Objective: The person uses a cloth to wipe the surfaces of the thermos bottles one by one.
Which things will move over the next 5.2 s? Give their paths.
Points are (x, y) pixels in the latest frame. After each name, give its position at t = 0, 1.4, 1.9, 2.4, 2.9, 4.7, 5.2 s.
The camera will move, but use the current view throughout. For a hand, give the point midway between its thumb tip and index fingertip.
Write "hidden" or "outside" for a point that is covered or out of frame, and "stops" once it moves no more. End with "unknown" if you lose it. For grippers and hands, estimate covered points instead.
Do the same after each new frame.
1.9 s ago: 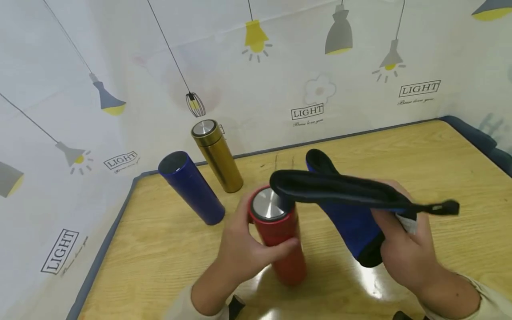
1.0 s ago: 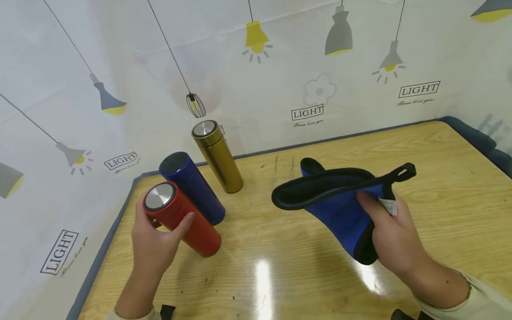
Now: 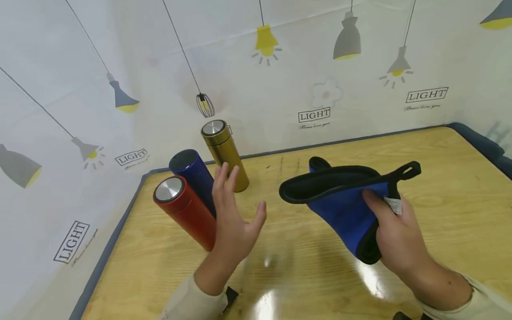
gold thermos bottle: (226, 155) (225, 154) (225, 154) (243, 156) (274, 170) (307, 215) (307, 215)
blue cloth with black trim: (344, 204) (342, 204) (343, 203) (348, 198) (354, 189) hidden (356, 201)
left hand: (250, 183) (228, 154) (228, 154) (245, 155) (275, 167) (311, 210) (316, 213)
right hand: (354, 186) (350, 185) (352, 184) (360, 180) (371, 174) unknown

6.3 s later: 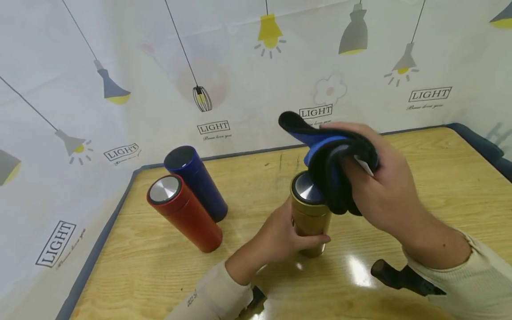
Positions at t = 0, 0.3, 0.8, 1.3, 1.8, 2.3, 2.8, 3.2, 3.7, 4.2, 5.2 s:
gold thermos bottle: (310, 220) (311, 219) (312, 219) (312, 218) (306, 231) (310, 239) (313, 247) hidden hidden hidden hidden
blue cloth with black trim: (332, 163) (324, 130) (309, 125) (308, 161) (306, 186) (308, 196) (304, 193) (306, 195) (305, 196) (305, 198) (310, 201)
left hand: (320, 213) (320, 212) (320, 212) (320, 213) (319, 213) (314, 215) (306, 219) (308, 219) (308, 222) (308, 221) (310, 218)
right hand: (326, 140) (320, 108) (308, 109) (308, 147) (310, 181) (318, 201) (308, 198) (311, 203) (302, 199) (305, 203) (311, 206)

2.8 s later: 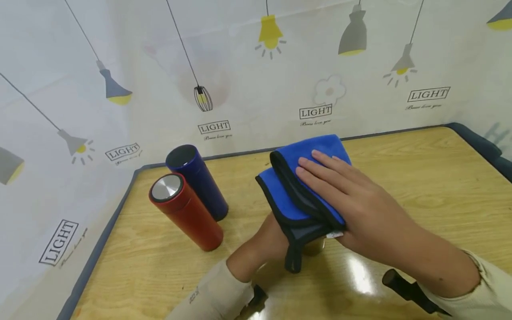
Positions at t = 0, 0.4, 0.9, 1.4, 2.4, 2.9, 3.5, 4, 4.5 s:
gold thermos bottle: (314, 245) hidden hidden hidden hidden hidden hidden (305, 221) (306, 217)
blue cloth with black trim: (304, 190) (306, 193) (305, 193) (306, 195) (310, 198) (310, 195) (312, 197) (320, 192) (324, 188)
left hand: (307, 218) (308, 217) (308, 220) (308, 220) (311, 217) (311, 215) (315, 213) (319, 212) (319, 215)
right hand: (308, 195) (311, 201) (302, 196) (305, 200) (311, 203) (312, 198) (322, 195) (334, 191) (338, 191)

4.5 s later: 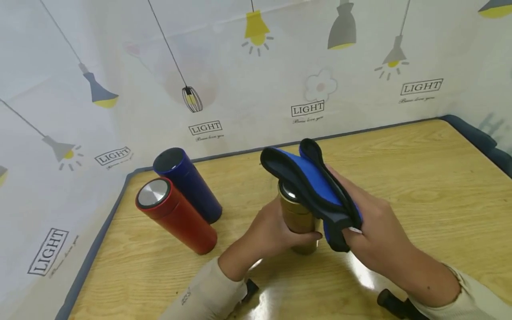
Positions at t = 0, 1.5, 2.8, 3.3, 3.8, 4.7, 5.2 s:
blue cloth with black trim: (314, 187) (329, 194) stops
right hand: (328, 190) (329, 198) (323, 200) stops

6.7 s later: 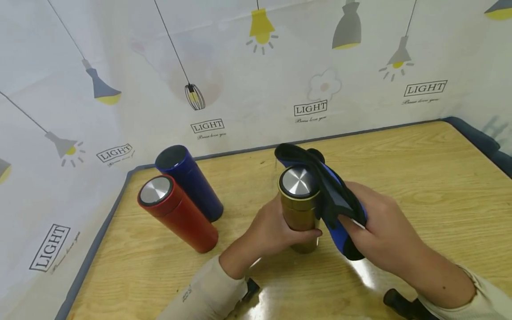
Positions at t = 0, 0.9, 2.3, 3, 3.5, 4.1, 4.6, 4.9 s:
blue cloth with black trim: (333, 194) (329, 192) (325, 192) (324, 192) (324, 192) stops
right hand: (330, 199) (326, 201) (323, 199) (322, 200) (321, 201) stops

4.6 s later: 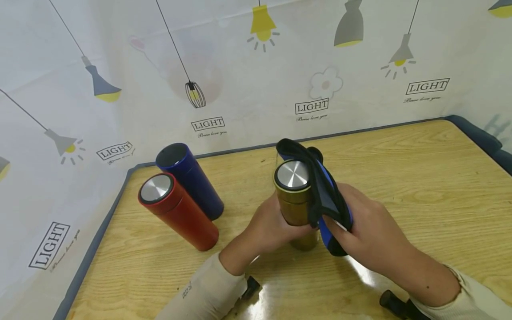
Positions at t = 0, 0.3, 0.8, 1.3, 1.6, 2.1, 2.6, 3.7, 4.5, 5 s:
blue cloth with black trim: (323, 189) (322, 190) (320, 190) (320, 190) (321, 190) (322, 191) (326, 185) (312, 197) stops
right hand: (320, 200) (319, 200) (318, 202) (319, 201) (318, 198) (318, 196) (326, 185) (328, 206) (327, 203) (336, 211)

